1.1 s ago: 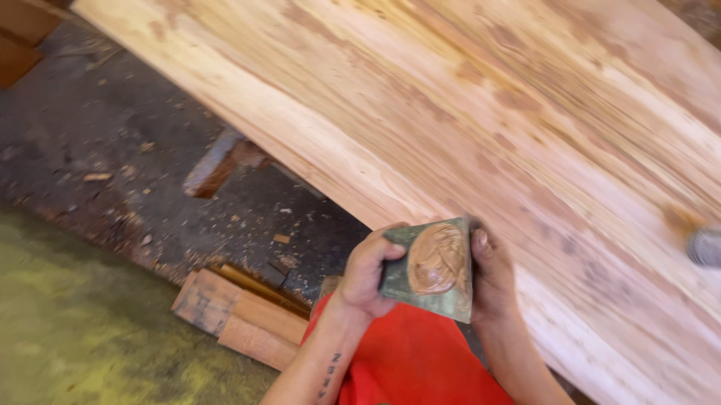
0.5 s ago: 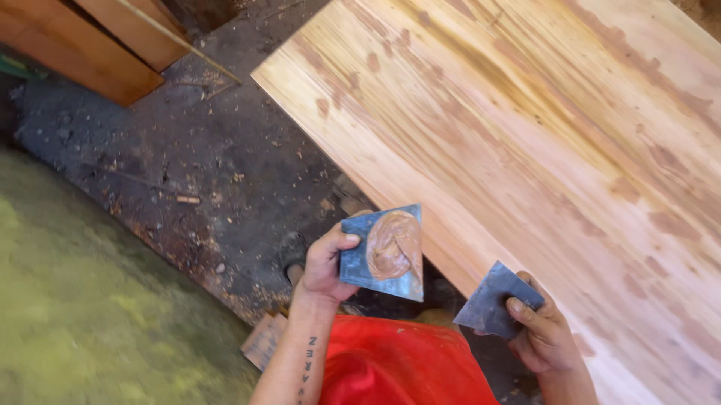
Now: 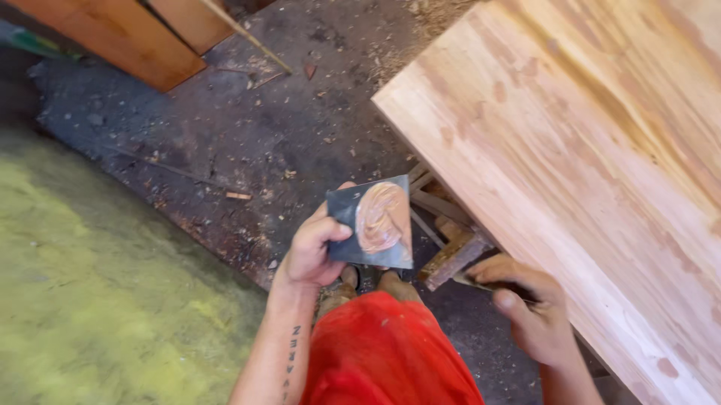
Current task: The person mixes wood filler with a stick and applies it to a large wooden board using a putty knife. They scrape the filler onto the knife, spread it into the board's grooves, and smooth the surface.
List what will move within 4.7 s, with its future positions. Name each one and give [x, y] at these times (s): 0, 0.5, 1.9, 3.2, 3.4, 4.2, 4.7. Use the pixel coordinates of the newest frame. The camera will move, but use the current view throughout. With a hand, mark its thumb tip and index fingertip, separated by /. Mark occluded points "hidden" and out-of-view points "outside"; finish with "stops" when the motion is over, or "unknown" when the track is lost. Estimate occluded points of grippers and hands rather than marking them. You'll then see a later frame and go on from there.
metal scraper plate with filler blob: [374, 223] [355, 145] outside [464, 38] [458, 26] outside outside
small metal putty scraper: [490, 285] [408, 147] [448, 123] [519, 194] [517, 186] [411, 65] [491, 172]
left hand: [341, 230]/[366, 192] [333, 136]/[355, 123] outside/[389, 7] [473, 0]/[482, 51] outside/[478, 33] outside outside
right hand: [487, 293]/[477, 281] [386, 176]/[394, 159] [427, 122]/[436, 118] [506, 185]/[514, 183] [520, 174]/[519, 181] [415, 57]/[417, 65] [487, 160]/[496, 163]

